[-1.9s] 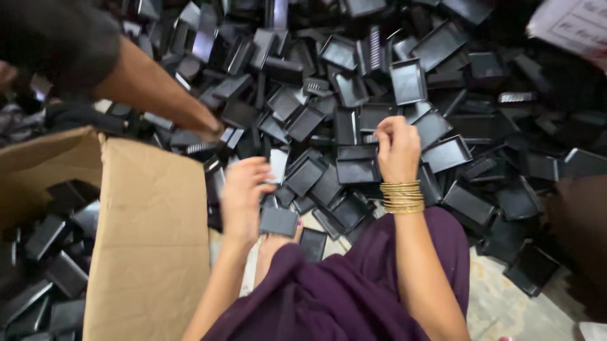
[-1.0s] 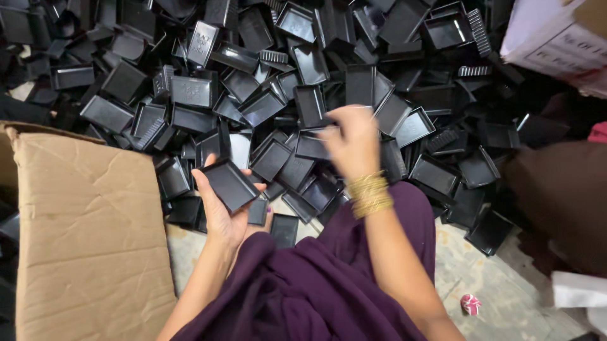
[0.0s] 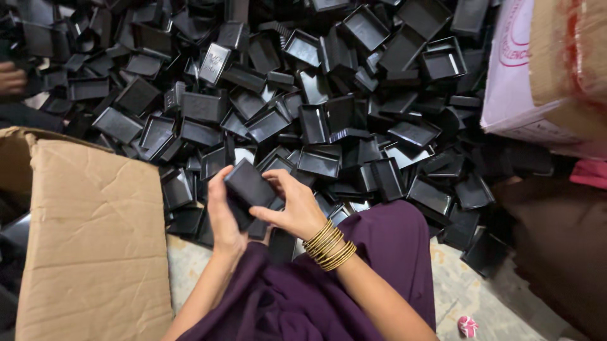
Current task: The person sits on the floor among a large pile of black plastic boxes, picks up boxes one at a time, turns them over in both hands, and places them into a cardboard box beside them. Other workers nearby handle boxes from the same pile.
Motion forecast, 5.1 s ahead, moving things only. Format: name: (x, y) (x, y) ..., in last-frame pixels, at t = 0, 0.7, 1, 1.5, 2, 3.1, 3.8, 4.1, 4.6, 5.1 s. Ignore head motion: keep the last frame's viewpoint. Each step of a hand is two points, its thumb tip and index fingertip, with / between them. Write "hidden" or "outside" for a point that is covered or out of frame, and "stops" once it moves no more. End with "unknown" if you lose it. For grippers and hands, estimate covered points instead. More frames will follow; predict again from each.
black plastic box tray: (243, 208) (213, 187) (213, 187) (214, 196) (207, 190) hidden hidden hidden hidden hidden
black plastic box lid: (249, 185) (240, 177) (240, 176) (238, 185) (230, 179) hidden hidden hidden hidden hidden
black plastic box tray: hidden hidden hidden hidden hidden (429, 51) (421, 55) (299, 123) (260, 157) (243, 172)
left hand: (217, 183)/(228, 170) (203, 156)/(220, 150) (207, 152)/(218, 150) (209, 147)/(210, 150) (207, 151)/(207, 158) (45, 203)/(66, 191) (216, 167)/(235, 156) (231, 166)/(251, 153) (227, 164)/(240, 154) (213, 164)/(233, 148)
right hand: (252, 214)/(263, 175) (225, 217)/(222, 177) (226, 212)/(226, 173) (230, 223)/(222, 176) (223, 208)/(233, 186) (385, 99)/(396, 88) (402, 70)/(412, 61) (310, 167)/(307, 158) (283, 154)/(289, 152) (248, 194)/(261, 155)

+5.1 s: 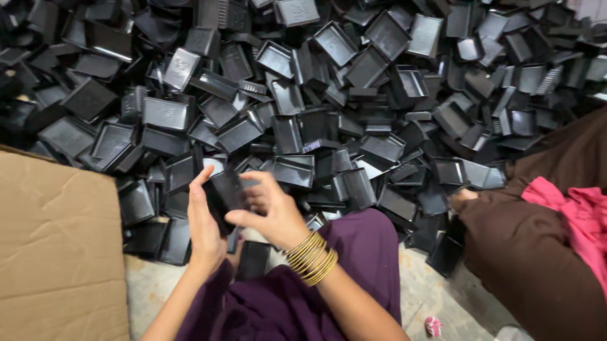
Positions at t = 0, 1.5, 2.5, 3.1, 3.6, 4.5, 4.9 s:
black plastic box tray: (226, 197) (116, 195) hidden hidden hidden hidden hidden
black plastic box tray: hidden hidden (140, 214) (160, 215) (175, 214) (209, 202) (206, 201)
black plastic box lid: hidden hidden (271, 64) (271, 64) (267, 61) (208, 197) (201, 200)
left hand: (192, 188)/(213, 170) (82, 219)/(98, 208) (71, 231)/(98, 187) (87, 232)/(118, 189) (111, 216)/(145, 185) (171, 194)/(193, 171) (163, 198)/(185, 170)
right hand: (231, 220)/(243, 178) (260, 199)/(259, 173) (219, 255)/(210, 232) (261, 133)/(260, 122) (255, 99)/(261, 68) (214, 229)/(215, 184) (207, 237)/(208, 192)

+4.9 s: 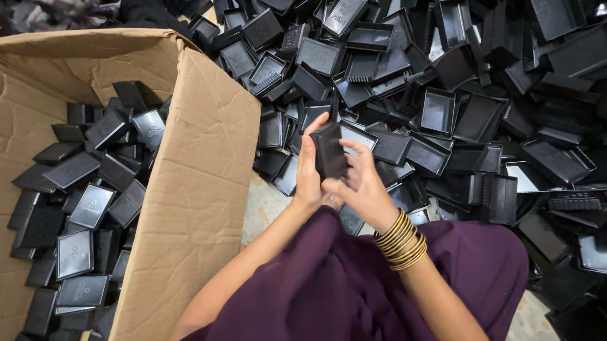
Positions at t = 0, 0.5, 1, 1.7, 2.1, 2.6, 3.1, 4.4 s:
black plastic box tray: (327, 152) (322, 166) (98, 133) (149, 153) stops
black plastic box lid: (330, 150) (322, 162) (100, 132) (149, 153) stops
black plastic box tray: (437, 111) (437, 111) (437, 111) (321, 141) (332, 155) (332, 163) (344, 163) (338, 159)
black plastic box lid: hidden hidden hidden hidden hidden (438, 81) (354, 166) (339, 158)
left hand: (303, 136)/(325, 116) (330, 144)/(305, 153) (92, 147)/(123, 109) (294, 133)/(333, 138) (310, 135)/(342, 137) (316, 141)/(335, 137) (350, 150)/(350, 134) (312, 138)/(329, 122)
right hand: (327, 185)/(340, 144) (330, 181)/(337, 162) (413, 126)/(433, 118) (410, 90)/(400, 71) (433, 106)/(422, 84) (436, 93)/(449, 85) (364, 156)/(372, 139) (333, 188)/(353, 135)

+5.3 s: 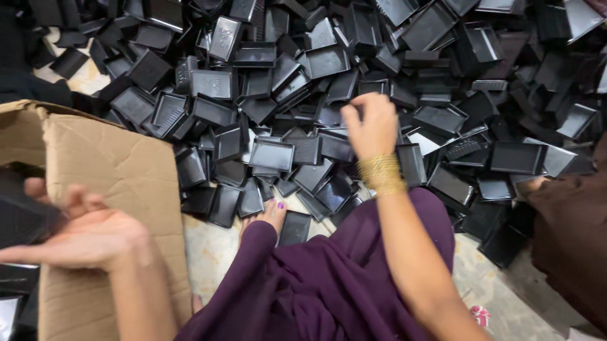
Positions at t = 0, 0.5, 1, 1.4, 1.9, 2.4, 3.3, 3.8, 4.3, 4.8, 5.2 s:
black plastic box tray: (24, 213) hidden hidden hidden (7, 238) (7, 238) (7, 238) (7, 238) (7, 238) (7, 238) hidden
black plastic box lid: (24, 211) hidden hidden hidden (6, 238) stops
black plastic box tray: hidden (273, 159) (278, 181) (251, 170) (265, 171) (263, 171) (258, 167) (258, 161) (274, 175) (259, 185) hidden
black plastic box lid: hidden hidden (346, 89) (265, 169) (271, 166) (268, 167) (262, 164) (260, 158) (272, 171) (258, 180) hidden
left hand: outside/(52, 186) (273, 147)/(264, 125) (252, 154)/(282, 153) (257, 160)/(254, 147) (240, 156)/(257, 136) (237, 155)/(248, 136) (229, 157)/(240, 134) (233, 152)/(245, 133) (262, 154)/(251, 170) (263, 181)/(237, 189) (9, 236)/(46, 188)
right hand: (342, 111)/(354, 107) (292, 172)/(293, 165) (353, 89)/(363, 79) (271, 190)/(278, 166) (278, 182)/(278, 143) (273, 184)/(273, 146) (266, 192)/(266, 146) (268, 190)/(266, 146) (279, 188)/(279, 166) (279, 190)/(279, 173) (346, 115)/(338, 109)

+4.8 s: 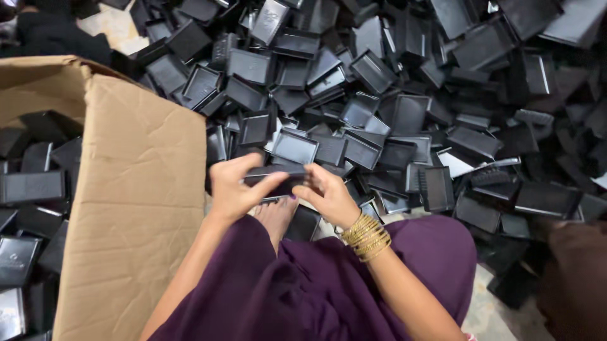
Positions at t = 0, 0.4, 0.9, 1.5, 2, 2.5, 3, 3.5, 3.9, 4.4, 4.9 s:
black plastic box tray: (359, 110) (360, 111) (377, 136) (296, 165) (286, 167) (288, 165) (293, 175) (300, 156) outside hidden hidden
black plastic box lid: hidden hidden hidden (362, 118) (295, 161) (291, 163) (294, 172) (299, 155) outside hidden hidden
left hand: (280, 178)/(253, 180) (41, 191)/(78, 150) (334, 167)/(342, 131) (274, 150)/(288, 129) (266, 153)/(276, 130) (262, 157)/(274, 132) (293, 165)/(289, 167) (273, 153)/(272, 153) outside (298, 210)/(293, 205) (293, 204)/(286, 203)
right hand: (293, 189)/(297, 171) (373, 123)/(365, 116) (402, 124)/(392, 118) (345, 138)/(371, 129) (300, 185)/(310, 154) (286, 196)/(299, 150) (303, 187)/(306, 169) (318, 172)/(310, 159) (318, 186)/(312, 175) (336, 152)/(338, 138) (334, 159)/(341, 151)

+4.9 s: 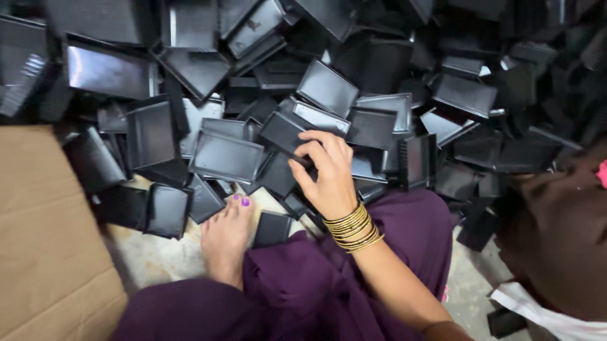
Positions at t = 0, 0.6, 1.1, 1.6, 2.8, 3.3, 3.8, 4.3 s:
black ribbed plastic box tray: (286, 134) (280, 153) (276, 152) (274, 139) (185, 155) (205, 179) (223, 145) (205, 187)
black plastic box lid: hidden hidden hidden hidden (291, 139) (289, 156) (211, 174) (221, 212)
left hand: (247, 206)/(238, 201) (245, 212)/(239, 204) (242, 207)/(232, 203) (199, 273)/(206, 241) (147, 163)/(175, 147) (128, 223)/(149, 190) (186, 181)/(168, 126) (162, 219)/(166, 165)
right hand: (293, 164)/(300, 155) (294, 159)/(299, 146) (291, 162)/(293, 147) (291, 160)/(298, 136) (308, 146)/(321, 126) (294, 176)/(283, 147) (229, 207)/(224, 143) (227, 243)/(228, 178)

